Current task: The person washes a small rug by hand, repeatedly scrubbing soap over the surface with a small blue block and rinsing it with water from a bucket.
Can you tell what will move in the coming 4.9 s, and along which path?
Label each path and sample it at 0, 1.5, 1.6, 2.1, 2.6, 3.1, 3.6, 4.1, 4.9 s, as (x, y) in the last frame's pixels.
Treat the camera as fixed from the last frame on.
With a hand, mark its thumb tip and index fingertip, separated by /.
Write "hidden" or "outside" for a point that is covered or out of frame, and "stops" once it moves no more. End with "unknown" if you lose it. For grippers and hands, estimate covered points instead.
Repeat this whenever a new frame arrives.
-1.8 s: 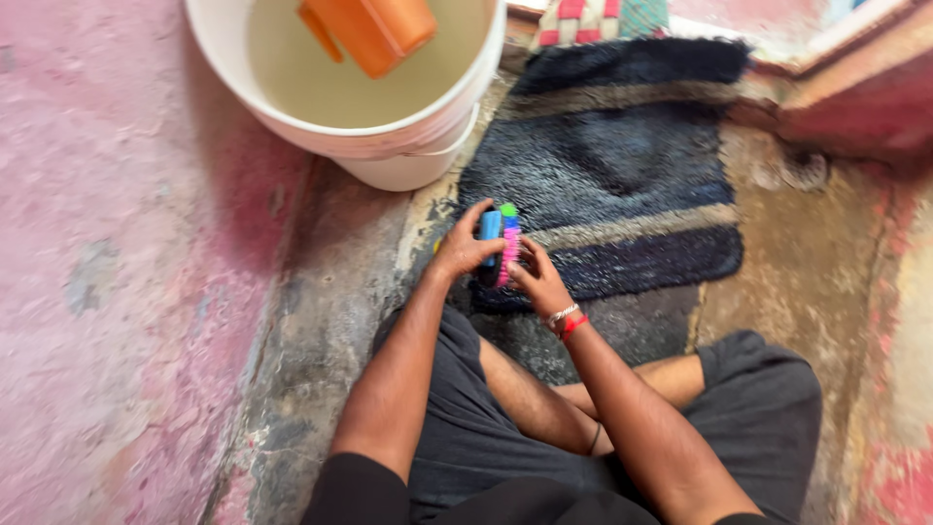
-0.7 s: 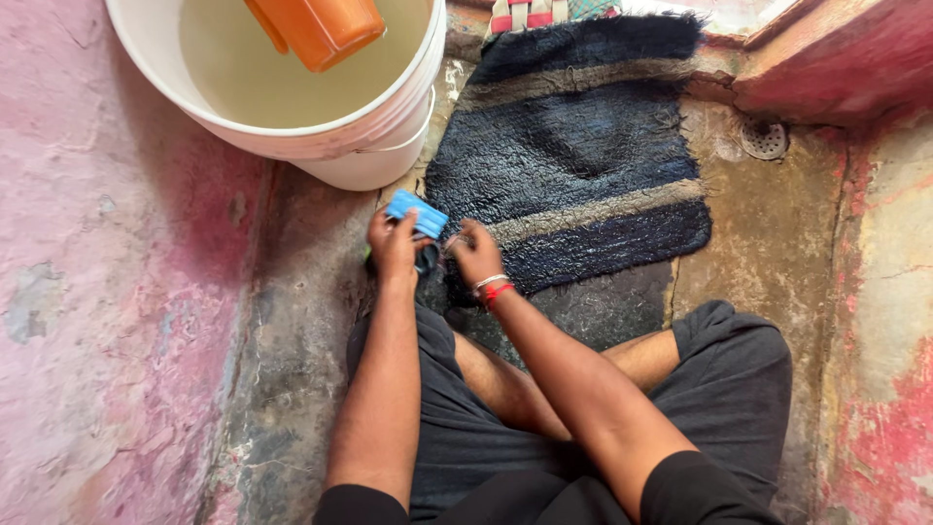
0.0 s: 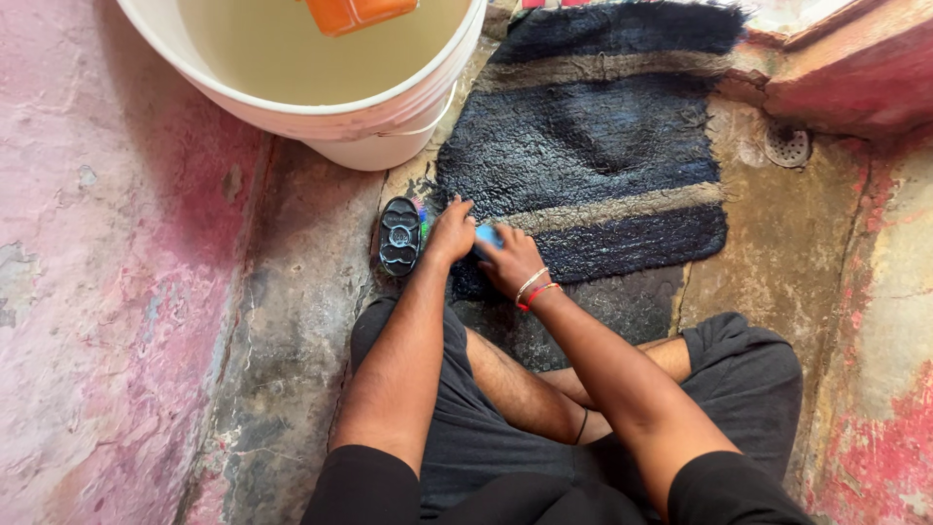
blue soap bar: (488, 236) (660, 214) (681, 217) (554, 259) (620, 247) (616, 245) (620, 241) (652, 232) (697, 214)
left hand: (472, 216)/(470, 200) (487, 207)/(479, 210) (491, 206)/(480, 208) (503, 210)/(486, 210) (505, 251)/(487, 201) (496, 259)/(487, 198) (502, 257)/(493, 197) (505, 264)/(494, 204) (500, 255)/(488, 198)
right hand: (488, 262)/(478, 232) (645, 235)/(646, 213) (662, 229)/(668, 203) (544, 276)/(545, 259) (608, 267)/(612, 235) (610, 268)/(609, 234) (609, 262)/(611, 233) (644, 243)/(657, 217) (684, 221)/(693, 202)

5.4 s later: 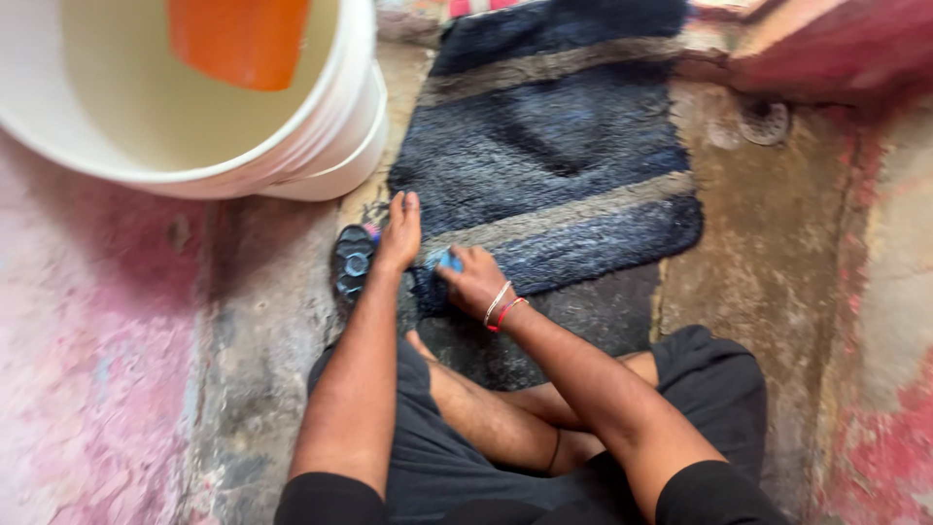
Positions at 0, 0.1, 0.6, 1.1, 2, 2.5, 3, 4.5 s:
dark blue striped rug: (551, 146) (551, 146) (551, 146) (551, 146) (534, 155) (539, 152) (541, 162) (534, 194)
blue soap bar: (450, 262) (434, 270) (418, 252) (601, 214) (666, 225) (656, 252) (655, 266) (648, 215)
left hand: (411, 197)/(399, 194) (404, 193)/(399, 190) (378, 176)/(386, 186) (483, 227)/(464, 205) (534, 277)/(541, 258) (544, 276)/(541, 268) (554, 300)/(549, 288) (417, 213)/(391, 215)
right hand: (455, 284)/(441, 266) (442, 296)/(423, 279) (422, 272)/(404, 256) (593, 224)/(598, 201) (661, 234)/(675, 209) (652, 245)/(669, 222) (657, 257)/(685, 238) (634, 175)/(662, 161)

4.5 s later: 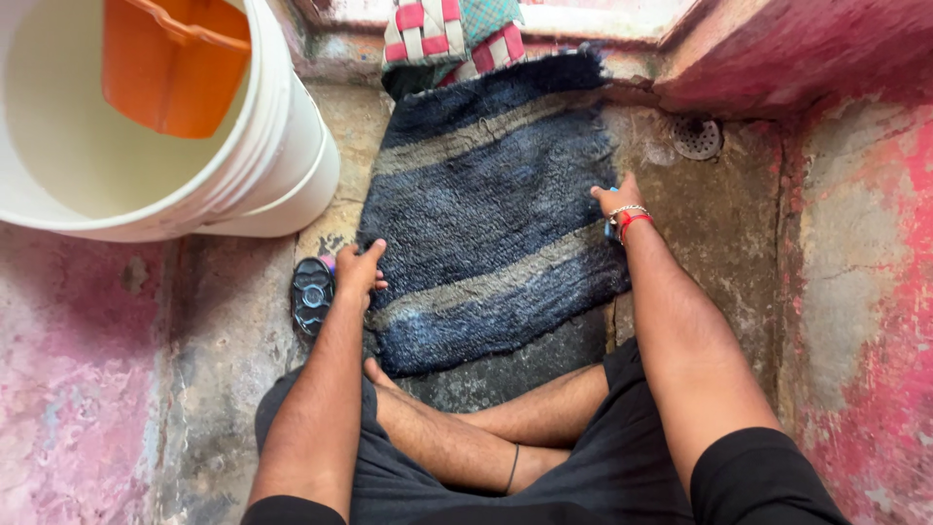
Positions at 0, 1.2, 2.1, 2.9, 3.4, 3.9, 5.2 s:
dark blue striped rug: (493, 219) (505, 257) (510, 257) (513, 273) (505, 267) stops
blue soap bar: (611, 229) (661, 236) (663, 302) (432, 270) (411, 274) (422, 271) (519, 267)
left hand: (384, 246)/(361, 250) (361, 240)/(347, 245) (415, 317)/(398, 302) (382, 264)/(388, 252) (385, 271)/(398, 257) (385, 263)/(391, 249) (393, 274)/(396, 249)
right hand: (591, 192)/(618, 176) (660, 183)/(658, 185) (651, 262)/(671, 243) (436, 291)/(427, 263) (422, 297)/(400, 280) (431, 303)/(404, 282) (485, 307)/(484, 285)

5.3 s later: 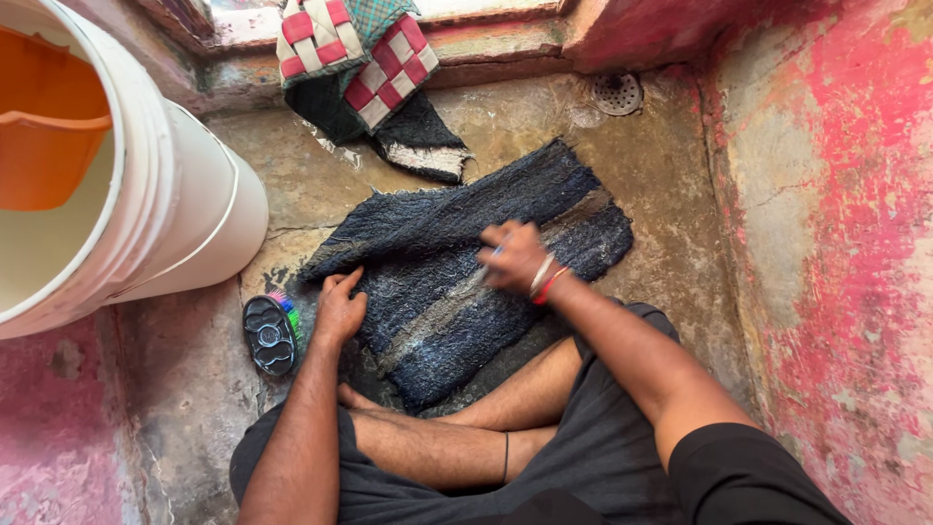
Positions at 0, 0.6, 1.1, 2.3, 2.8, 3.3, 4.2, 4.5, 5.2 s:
blue soap bar: (491, 257) (526, 229) (545, 188) (523, 198) (450, 223) (491, 218) (367, 324) (431, 359) (427, 362)
left hand: (362, 294)/(359, 268) (366, 295)/(361, 268) (369, 301)/(361, 267) (367, 301)/(361, 266) (365, 300)/(360, 264) (369, 298)/(364, 266) (341, 297)/(339, 272) (341, 297)/(339, 273) (365, 317)/(354, 280)
right hand: (490, 272)/(486, 257) (521, 244)/(532, 210) (537, 198)/(557, 171) (545, 222)/(507, 200) (458, 246)/(436, 219) (503, 235)/(483, 202) (392, 343)/(358, 333) (465, 378)/(424, 371) (449, 388)/(420, 376)

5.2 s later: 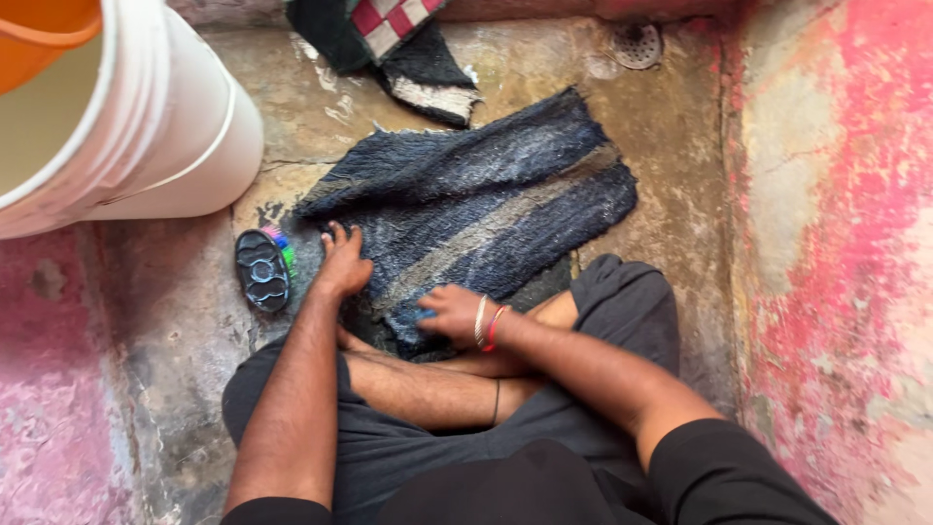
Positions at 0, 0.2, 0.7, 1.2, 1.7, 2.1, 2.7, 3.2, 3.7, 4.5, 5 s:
blue soap bar: (429, 311) (494, 248) (452, 278) (589, 196) (523, 196) (606, 170) (591, 133) (540, 145) (609, 163) (481, 169) (422, 217)
left hand: (365, 264)/(354, 227) (367, 268)/(355, 228) (366, 261)/(353, 222) (372, 260)/(357, 222) (375, 258)/(359, 222) (380, 256)/(365, 221) (376, 256)/(362, 219) (373, 256)/(359, 216) (374, 257)/(359, 218) (365, 255)/(351, 217) (340, 241)/(335, 213)
right hand: (450, 338)/(422, 324) (511, 262)/(487, 258) (454, 297)/(446, 290) (597, 201)/(577, 180) (516, 222)/(512, 194) (584, 173)/(619, 153) (583, 146)/(587, 120) (534, 171)/(528, 145) (592, 181)/(609, 156) (476, 198)/(470, 169) (424, 239)/(417, 216)

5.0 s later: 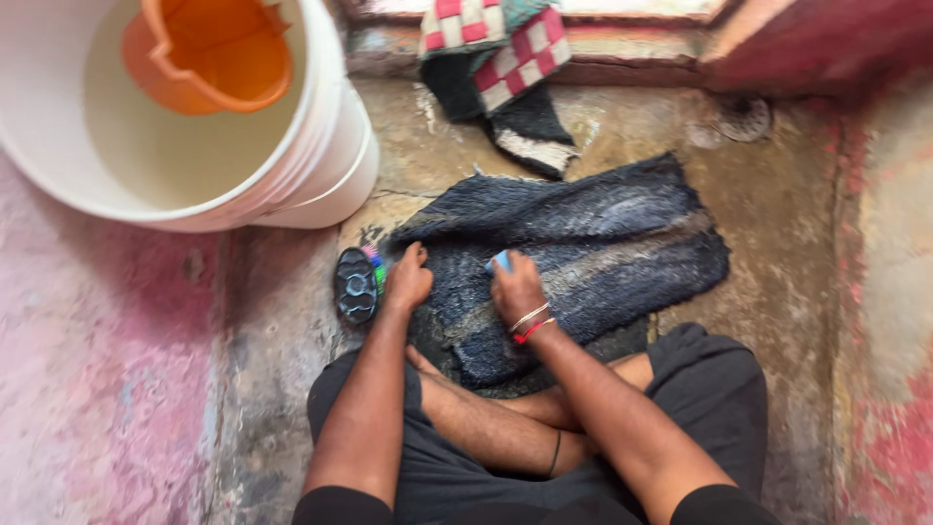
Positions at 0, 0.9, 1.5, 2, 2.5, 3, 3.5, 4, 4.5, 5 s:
dark blue striped rug: (554, 260) (554, 260) (554, 260) (554, 260) (547, 257) (545, 256) (541, 264) (568, 294) (596, 268) (637, 279)
blue soap bar: (500, 262) (519, 296) (531, 318) (482, 276) (405, 287) (408, 304) (413, 323) stops
left hand: (418, 270)/(417, 243) (419, 281)/(413, 247) (427, 280)/(412, 244) (479, 267)/(480, 263) (397, 293)/(389, 285) (457, 269)/(442, 258) (540, 273)/(540, 228) (579, 215)/(581, 201) (585, 147)/(589, 151) (436, 125)/(443, 105)
right hand: (497, 281)/(493, 258) (543, 308)/(527, 300) (533, 332)/(527, 302) (503, 268)/(502, 249) (606, 276)/(666, 272) (632, 274)/(670, 295) (603, 208)/(620, 187) (604, 228)/(601, 204) (592, 271)/(601, 254) (759, 192)/(761, 178)

